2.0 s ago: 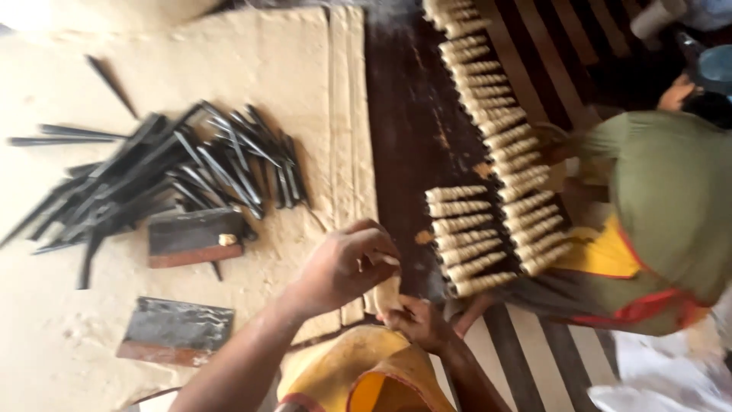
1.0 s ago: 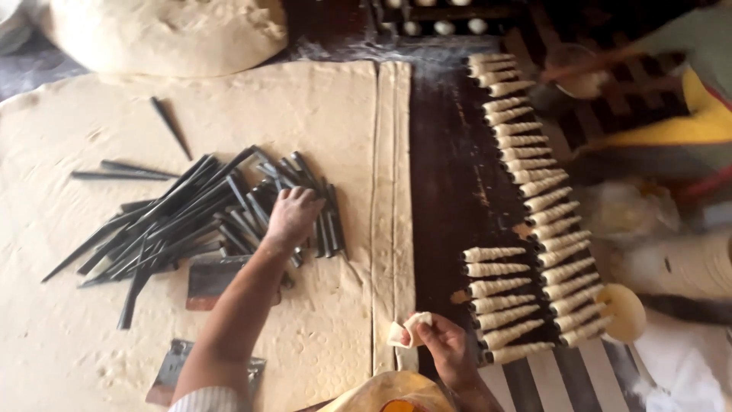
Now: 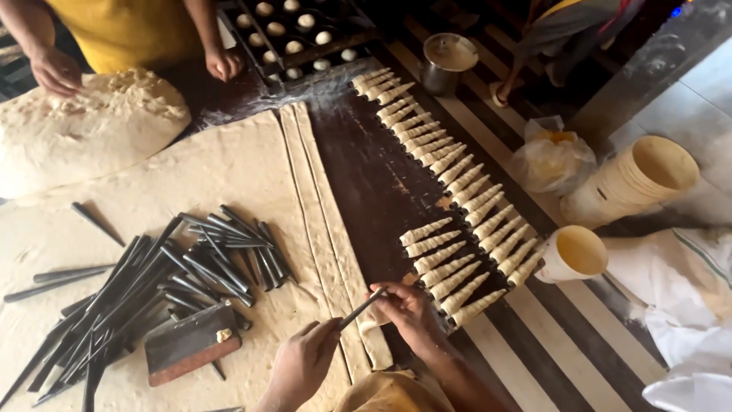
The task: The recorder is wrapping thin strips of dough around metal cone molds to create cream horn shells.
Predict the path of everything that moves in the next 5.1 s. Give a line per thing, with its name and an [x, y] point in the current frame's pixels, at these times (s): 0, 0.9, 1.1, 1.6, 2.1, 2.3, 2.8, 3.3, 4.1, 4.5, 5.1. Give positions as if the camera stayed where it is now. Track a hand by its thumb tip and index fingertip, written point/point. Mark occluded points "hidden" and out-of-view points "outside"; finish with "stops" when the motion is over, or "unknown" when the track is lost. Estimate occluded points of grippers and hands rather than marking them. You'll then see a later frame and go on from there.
metal cone mold: [359, 310] [343, 342] [340, 340] [354, 327] [348, 317] [350, 337] [358, 327] [366, 321] [369, 322] [374, 313] [379, 304]
thin dough strip: [372, 318] [374, 312] [372, 308] [373, 298] [366, 294] [371, 298] [376, 296] [383, 300] [386, 312] [383, 306] [384, 300]
left hand: [336, 337]/[339, 321] [324, 351]/[345, 344] [320, 351]/[345, 345] [342, 358]/[342, 337] [332, 351]/[338, 337] [334, 352]/[347, 343] [335, 343]/[344, 340] [343, 342]/[346, 341] [327, 331]/[337, 333] [338, 332]/[342, 334] [346, 332]/[345, 329]
right hand: [379, 299]/[372, 288] [381, 295]/[376, 279] [382, 298]/[376, 284] [377, 298]/[373, 274] [374, 300]/[365, 284] [374, 300]/[365, 285] [376, 307]/[365, 283] [373, 316]/[359, 292] [368, 326]/[362, 312] stops

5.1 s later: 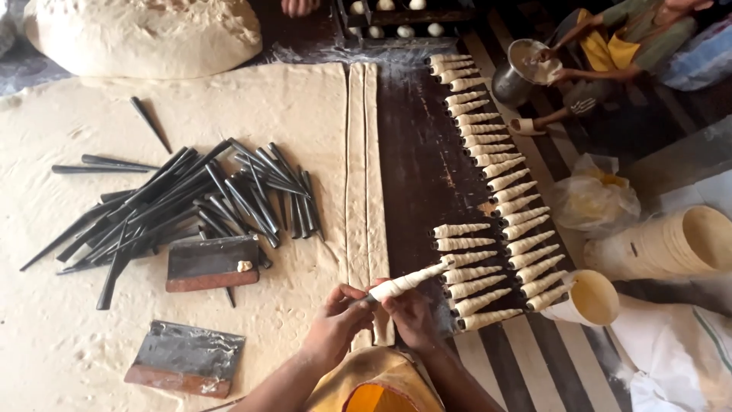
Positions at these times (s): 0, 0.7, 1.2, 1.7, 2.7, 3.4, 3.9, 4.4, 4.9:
metal cone mold: [400, 285] [399, 279] [391, 269] [401, 272] [390, 266] [387, 266] [398, 275] [395, 269] [375, 267]
thin dough strip: [405, 283] [403, 275] [392, 267] [402, 271] [392, 265] [388, 265] [399, 275] [395, 269] [375, 267]
left hand: [361, 300]/[361, 297] [363, 300]/[365, 299] [362, 300]/[362, 299] [366, 302]/[360, 299] [357, 299]/[354, 297] [356, 299]/[350, 296] [355, 301]/[352, 298] [365, 310]/[357, 301] [379, 288]/[369, 275]
right hand: [387, 299]/[379, 285] [385, 295]/[376, 287] [383, 294]/[374, 298] [380, 293]/[374, 296] [375, 297]/[371, 293] [373, 295]/[366, 293] [374, 303]/[367, 297] [378, 298]/[366, 294] [367, 306]/[361, 297]

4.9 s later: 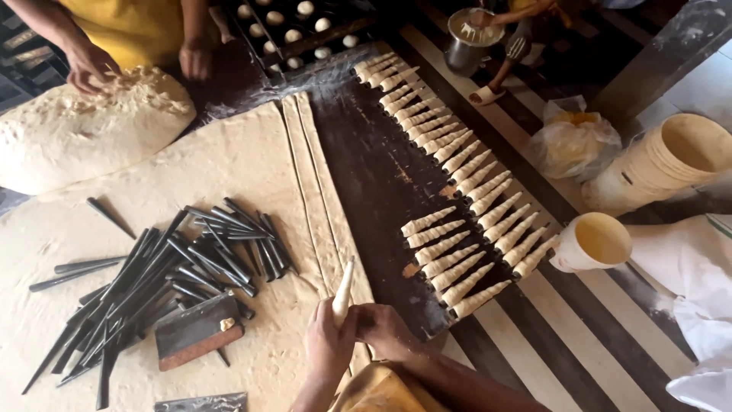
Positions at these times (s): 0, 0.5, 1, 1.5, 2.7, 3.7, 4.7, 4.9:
metal cone mold: [343, 292] [400, 255] [431, 204] stops
thin dough strip: [343, 292] [400, 255] [431, 204] stops
metal cone mold: hidden hidden hidden hidden hidden [297, 356] [340, 302] [354, 303]
thin dough strip: [334, 212] [334, 212] [334, 212] [334, 212] [339, 165] [396, 304] [372, 301] [376, 305]
left hand: [354, 310]/[342, 300] [402, 282]/[387, 263] [418, 224]/[413, 215] [386, 226]/[380, 214] [248, 226]/[245, 217] [310, 373]/[308, 354] [346, 330]/[338, 323] [352, 327]/[346, 322]
right hand: [348, 331]/[342, 323] [395, 298]/[388, 292] [448, 278]/[444, 264] [445, 233]/[441, 230] [360, 159]/[346, 159] [411, 291]/[418, 275] [361, 321]/[358, 322] [359, 336]/[361, 335]

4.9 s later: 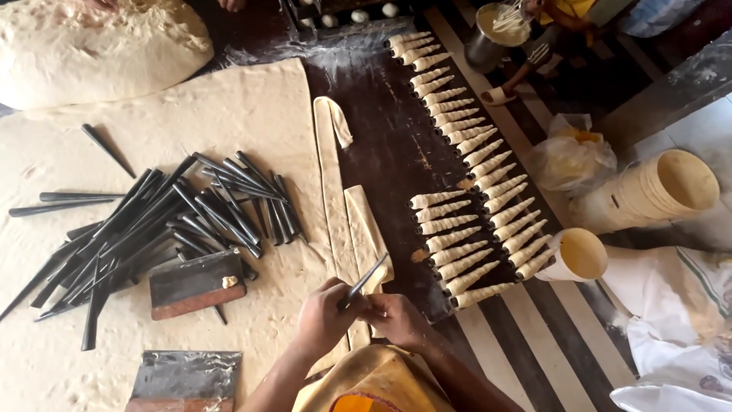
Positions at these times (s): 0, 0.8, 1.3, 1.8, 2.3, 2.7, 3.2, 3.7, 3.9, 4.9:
metal cone mold: [364, 280] [359, 300] [357, 316] [347, 336] [357, 308] [359, 302] [365, 296] [361, 306] [371, 291] [367, 289]
thin dough strip: [375, 285] [381, 283] [380, 287] [377, 294] [375, 290] [374, 283] [374, 274] [378, 274] [380, 274] [387, 272]
left hand: [360, 303]/[354, 298] [344, 319]/[347, 308] [346, 327]/[352, 317] [339, 333]/[361, 326] [342, 330]/[353, 322] [347, 321]/[352, 315] [349, 318]/[360, 308] [352, 317]/[366, 309] [354, 317]/[363, 305] [345, 309]/[347, 309]
right hand: [361, 312]/[361, 312] [383, 285]/[371, 284] [380, 283]/[374, 281] [382, 286]/[376, 282] [382, 279]/[371, 274] [379, 279]/[369, 270] [379, 277]/[366, 269] [379, 278]/[369, 273] [379, 277]/[369, 272] [384, 280]/[374, 273]

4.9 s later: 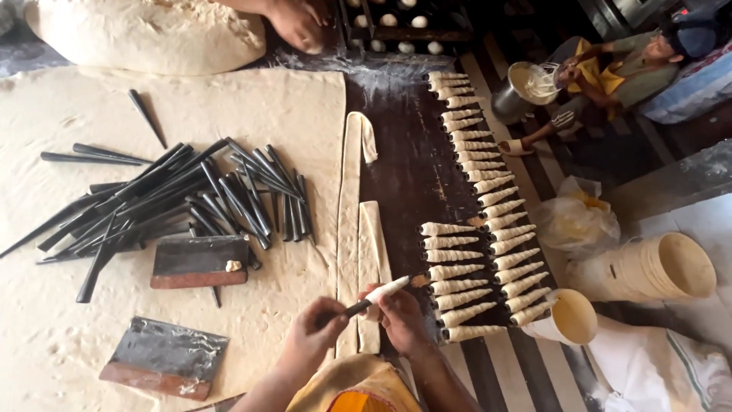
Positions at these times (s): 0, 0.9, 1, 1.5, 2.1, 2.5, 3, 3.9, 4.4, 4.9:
metal cone mold: [366, 302] [380, 294] [379, 297] [389, 297] [396, 293] [394, 291] [399, 289] [400, 307] [399, 304] [396, 294]
thin dough strip: [387, 291] [397, 288] [396, 291] [400, 294] [404, 291] [401, 289] [400, 289] [402, 307] [400, 304] [397, 293]
left hand: [341, 318]/[342, 318] [338, 303]/[343, 302] [339, 305]/[345, 305] [340, 300]/[345, 302] [343, 298]/[346, 302] [346, 301]/[348, 298] [347, 300]/[349, 300] [352, 317]/[351, 308] [345, 308]/[347, 309] [344, 312]/[344, 308]
right hand: [383, 298]/[374, 289] [377, 302]/[374, 285] [378, 303]/[373, 287] [376, 306]/[376, 288] [374, 307]/[376, 285] [373, 304]/[373, 282] [368, 309]/[367, 285] [366, 322]/[363, 306] [363, 322]/[361, 300] [359, 316]/[354, 296]

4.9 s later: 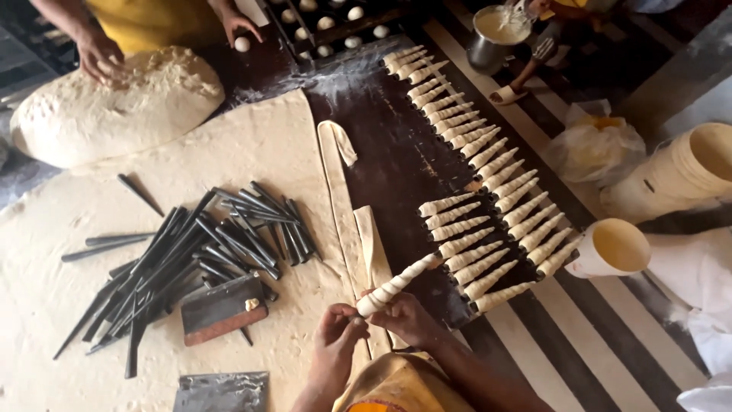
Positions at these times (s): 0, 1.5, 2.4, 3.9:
metal cone mold: [393, 287] [368, 288] [461, 170] [423, 185]
thin dough strip: [395, 286] [368, 288] [461, 170] [423, 185]
thin dough strip: [369, 243] [369, 243] [369, 243] [381, 219]
left hand: [355, 318]/[355, 313] [355, 299]/[352, 288] [437, 195]/[438, 182] [309, 323]/[315, 316]
right hand: [371, 317]/[363, 299] [367, 319]/[362, 299] [438, 265]/[445, 250] [383, 205]/[370, 211]

